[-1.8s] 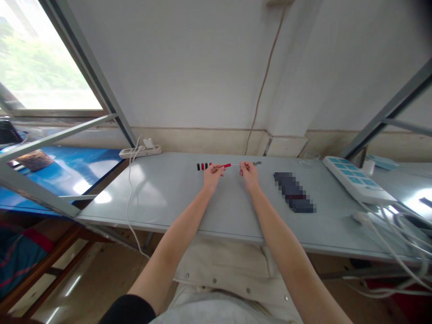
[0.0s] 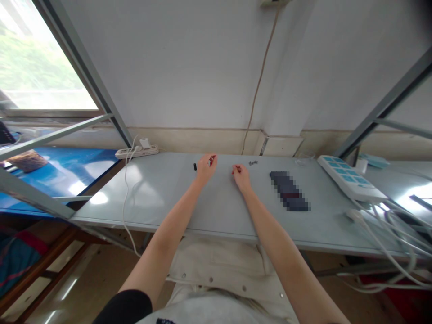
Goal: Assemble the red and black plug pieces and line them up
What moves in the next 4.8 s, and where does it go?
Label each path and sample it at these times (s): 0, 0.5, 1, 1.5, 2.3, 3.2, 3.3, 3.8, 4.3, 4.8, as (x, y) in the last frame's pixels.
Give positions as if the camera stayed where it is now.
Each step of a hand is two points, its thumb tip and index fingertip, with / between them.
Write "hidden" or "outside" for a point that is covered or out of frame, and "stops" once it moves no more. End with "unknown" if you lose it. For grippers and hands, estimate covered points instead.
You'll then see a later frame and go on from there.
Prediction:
red plug piece: (211, 159) (211, 165) (211, 165) (211, 165) hidden (225, 168) (223, 167) (224, 169) (224, 172) (228, 169)
left hand: (216, 159)/(218, 157) (220, 171)/(220, 175) (219, 172)/(220, 175) (220, 172)/(220, 176) (215, 171)/(213, 162) (223, 167)/(223, 170) (220, 165)/(221, 170) (222, 167)/(221, 170) stops
right hand: (233, 166)/(232, 168) (234, 166)/(233, 169) (234, 166)/(233, 169) (234, 166)/(233, 170) (232, 166)/(232, 170) (231, 164)/(232, 175) (233, 163)/(233, 174) (228, 166)/(226, 168) (222, 174)/(221, 174) (227, 172)/(228, 173)

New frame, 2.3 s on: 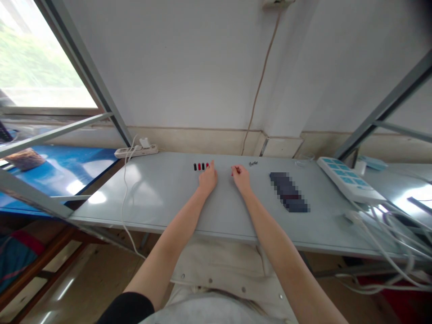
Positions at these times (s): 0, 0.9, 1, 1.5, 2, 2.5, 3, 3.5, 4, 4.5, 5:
red plug piece: hidden (226, 169) (224, 168) (225, 170) (225, 172) (229, 170) (237, 161) stops
left hand: (215, 171)/(213, 163) (223, 168)/(223, 171) (221, 165)/(221, 170) (222, 167)/(221, 171) (223, 169)/(222, 173) (220, 169)/(222, 172) (224, 173)/(225, 176) (225, 175)/(226, 179) (225, 175)/(225, 178) (215, 173)/(211, 161) (212, 172)/(206, 160)
right hand: (233, 166)/(232, 171) (232, 165)/(232, 175) (233, 164)/(233, 175) (228, 167)/(226, 169) (223, 174)/(222, 175) (228, 172)/(228, 174) (237, 164)/(238, 165) (236, 164)/(237, 164) (239, 165)/(238, 165) (237, 168)/(240, 162) (227, 170)/(227, 168)

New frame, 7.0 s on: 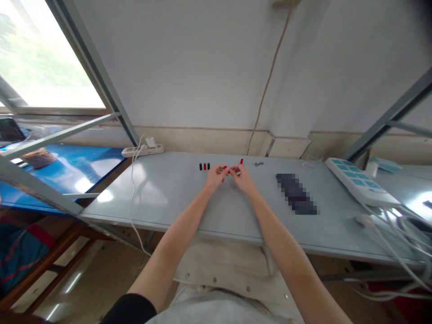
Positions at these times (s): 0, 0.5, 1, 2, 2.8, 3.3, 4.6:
red plug piece: (225, 167) (226, 172) (227, 174) (243, 165) stops
left hand: (230, 167)/(227, 170) (226, 166)/(226, 170) (227, 167)/(226, 169) (228, 176)/(230, 176) (228, 176)/(230, 177) unknown
right hand: (230, 169)/(232, 170) (228, 173)/(229, 173) (226, 176)/(226, 177) (243, 167)/(243, 169) (241, 166)/(243, 168) (243, 168)/(244, 168) (238, 170)/(238, 172)

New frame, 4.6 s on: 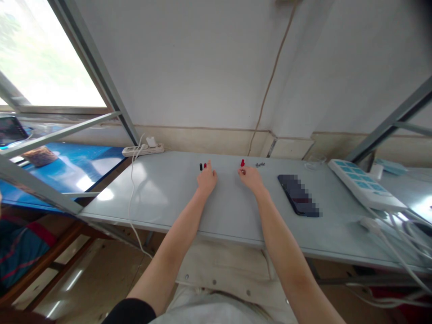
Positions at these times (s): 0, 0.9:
left hand: (214, 171)/(210, 162) (231, 169)/(230, 167)

